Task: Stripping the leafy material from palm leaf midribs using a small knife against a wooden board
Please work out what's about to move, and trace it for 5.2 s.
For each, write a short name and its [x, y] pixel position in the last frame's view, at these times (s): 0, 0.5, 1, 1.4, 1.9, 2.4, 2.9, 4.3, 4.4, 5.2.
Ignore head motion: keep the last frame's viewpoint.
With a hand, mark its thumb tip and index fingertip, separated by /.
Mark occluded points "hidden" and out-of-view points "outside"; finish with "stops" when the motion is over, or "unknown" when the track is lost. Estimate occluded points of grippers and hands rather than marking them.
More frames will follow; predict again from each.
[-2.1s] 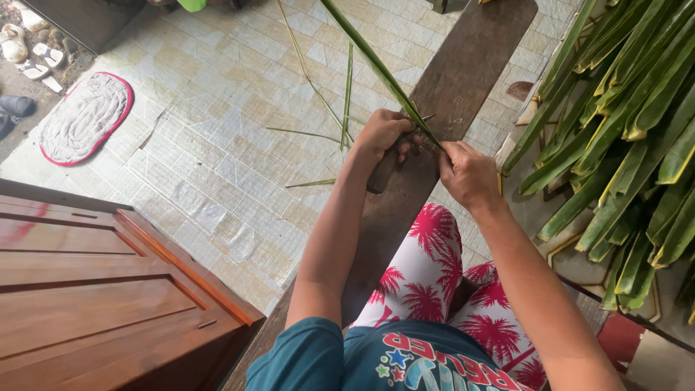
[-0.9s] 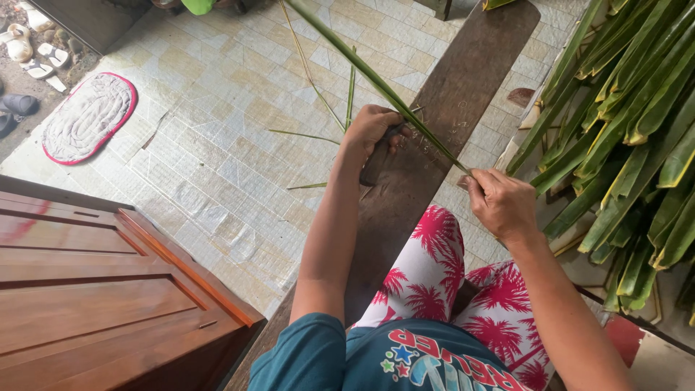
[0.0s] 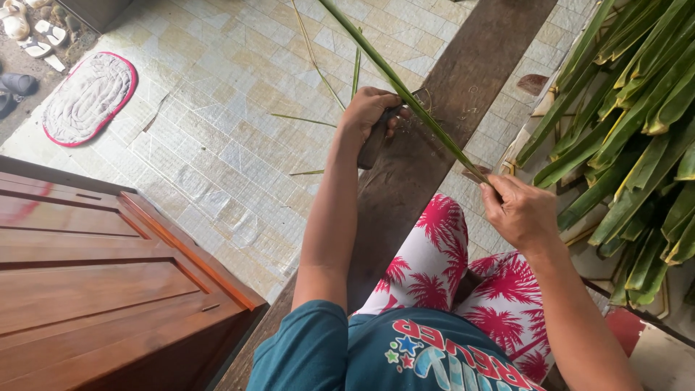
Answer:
small knife with dark wooden handle: [379, 131] [373, 126] [367, 123] [365, 121] [366, 123] [363, 121] [361, 121] [334, 84] [334, 84] [313, 78]
palm leaflet with thin midrib: [404, 92] [410, 106] [416, 115] [427, 128] [435, 137] [438, 143] [449, 157] [471, 161] [485, 166] [484, 168]
left hand: [396, 99]/[399, 101] [388, 95]/[395, 102] [380, 91]/[387, 95] [375, 89]/[383, 92] [378, 91]/[385, 94] [376, 90]/[383, 94] [371, 90]/[378, 93] [339, 54]/[346, 58] [339, 55]/[344, 59] [316, 50]/[321, 55]
right hand: [483, 184]/[488, 182] [511, 209]/[509, 205] [535, 228]/[529, 219] [559, 253]/[553, 243] [574, 271]/[570, 263] [595, 290]/[587, 284] [603, 307]/[600, 296] unknown

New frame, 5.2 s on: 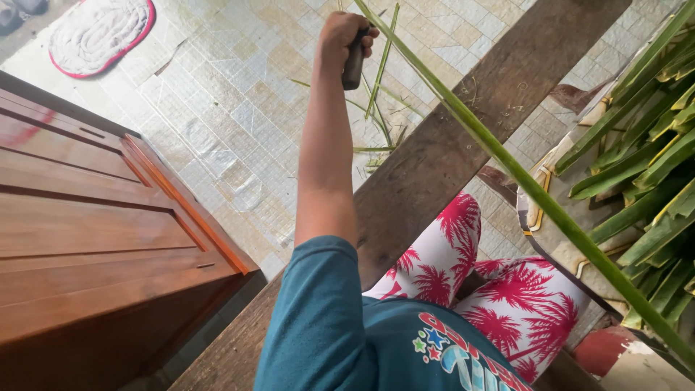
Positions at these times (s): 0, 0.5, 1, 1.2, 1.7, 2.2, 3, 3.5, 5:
small knife with dark wooden handle: [356, 51] [321, 38] [396, 85] [450, 131] [453, 133] [452, 127] [418, 113] [428, 100] [430, 106]
palm leaflet with thin midrib: [516, 174] [523, 196] [606, 70] [553, 62] [486, 63] [509, 63] [552, 110] [537, 227] [515, 225]
long curled green leaf strip: hidden hidden hidden hidden [424, 90] [414, 93] [351, 103] [313, 109] [313, 109]
left hand: [365, 21]/[370, 27] [320, 5]/[329, 7] [452, 12]/[449, 21] [500, 78]/[500, 97] [479, 89]/[471, 98] [476, 94]/[470, 100] [419, 64]/[433, 76] [436, 60]/[445, 57] [444, 68]/[455, 61]

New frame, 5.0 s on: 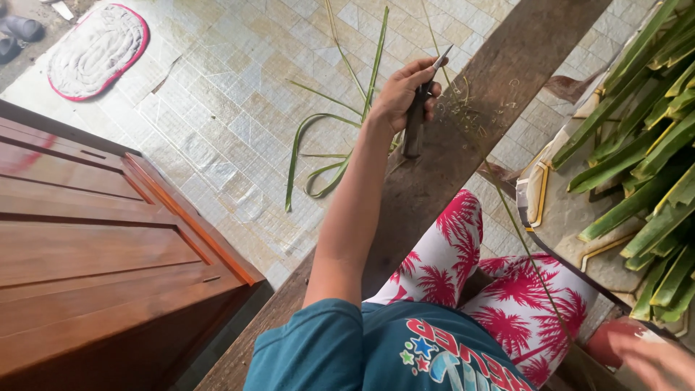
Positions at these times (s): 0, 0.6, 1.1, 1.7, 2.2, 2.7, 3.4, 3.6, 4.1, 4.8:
small knife with dark wooden handle: [419, 104] [438, 116] [440, 128] [449, 130] [451, 130] [436, 119] [392, 94] [375, 89] [434, 131] [430, 124]
palm leaflet with thin midrib: [510, 217] [488, 136] [481, 110] [482, 119] [482, 99] [483, 124] [485, 148] [489, 148] [501, 157] [497, 155]
left hand: [429, 66]/[440, 59] [453, 80]/[460, 64] [460, 91]/[466, 81] [466, 95]/[470, 85] [468, 95]/[471, 86] [449, 84]/[453, 77] [394, 48]/[403, 40] [382, 43]/[389, 30] [460, 99]/[476, 89] [454, 93]/[462, 83]
right hand: [610, 346]/[605, 315] [470, 98]/[469, 101] [479, 93]/[480, 98] [486, 93]/[487, 93] [481, 95]/[485, 99] [472, 105]/[478, 106] [469, 112]/[470, 113] [474, 107]/[475, 108] [490, 97]/[486, 98] [480, 98]/[482, 100]

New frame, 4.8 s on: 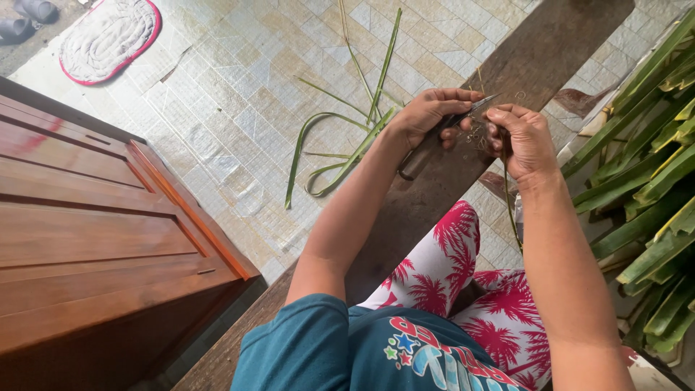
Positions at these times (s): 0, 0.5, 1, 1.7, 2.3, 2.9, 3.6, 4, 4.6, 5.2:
small knife with dark wooden handle: [440, 133] [429, 127] [397, 97] [433, 133] [407, 112] [396, 108] [436, 130] [395, 98] [439, 132] [399, 100]
left hand: [466, 104]/[475, 94] [454, 95]/[462, 86] [405, 55]/[416, 43] [461, 101]/[469, 91] [430, 78]/[441, 69] [414, 63]/[427, 53] [457, 96]/[464, 86] [404, 55]/[410, 44] [465, 101]/[473, 91] [415, 62]/[426, 54]
right hand: [492, 110]/[493, 112] [487, 115]/[485, 119] [490, 115]/[486, 118] [487, 111]/[489, 114] [479, 121]/[481, 124] [484, 117]/[486, 118] [489, 112]/[490, 116] [483, 116]/[484, 118] [489, 112]/[490, 115] [481, 122]/[482, 125]

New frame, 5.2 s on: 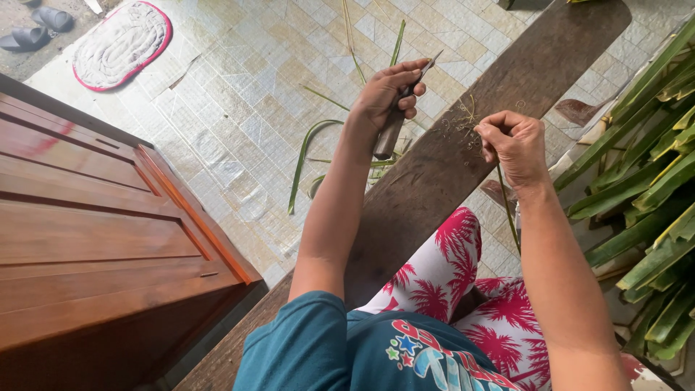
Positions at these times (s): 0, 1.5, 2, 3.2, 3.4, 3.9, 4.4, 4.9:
small knife with dark wooden handle: [401, 106] [435, 134] [438, 134] [441, 141] [442, 141] [444, 140] [437, 138] [410, 112]
left hand: [417, 69]/[427, 62] [464, 102]/[473, 95] [467, 103]/[476, 94] [469, 111]/[481, 100] [469, 111]/[482, 100] [473, 108]/[483, 99] [467, 108]/[474, 102] [428, 68]/[439, 62]
right hand: [481, 129]/[482, 131] [494, 116]/[494, 117] [491, 116]/[493, 117] [494, 110]/[493, 113] [492, 111]/[493, 113] [494, 112]/[495, 113] [486, 115]/[488, 118] [476, 127]/[477, 129]

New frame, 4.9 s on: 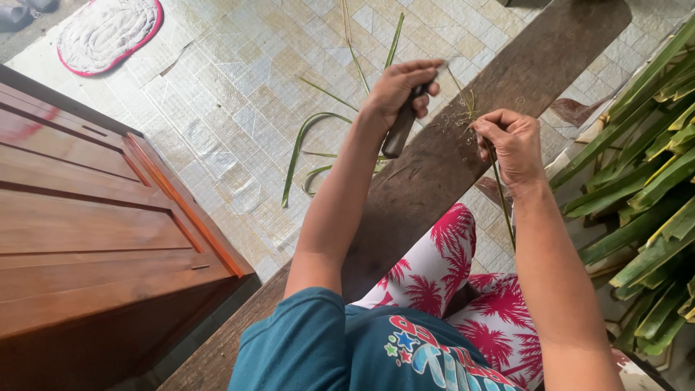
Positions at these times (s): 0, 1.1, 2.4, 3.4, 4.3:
small knife with dark wooden handle: [410, 110] [446, 139] [428, 129] [445, 144] [444, 150]
palm leaflet with thin midrib: [495, 168] [493, 165] [493, 177] [494, 173] [484, 232]
left hand: [430, 65]/[441, 60] [469, 108]/[473, 101] [451, 97]/[461, 92] [472, 115]/[476, 109] [467, 135]/[473, 134]
right hand: [477, 125]/[478, 127] [484, 117]/[488, 121] [477, 125]/[477, 127] [482, 119]/[482, 117] [484, 306]/[487, 299]

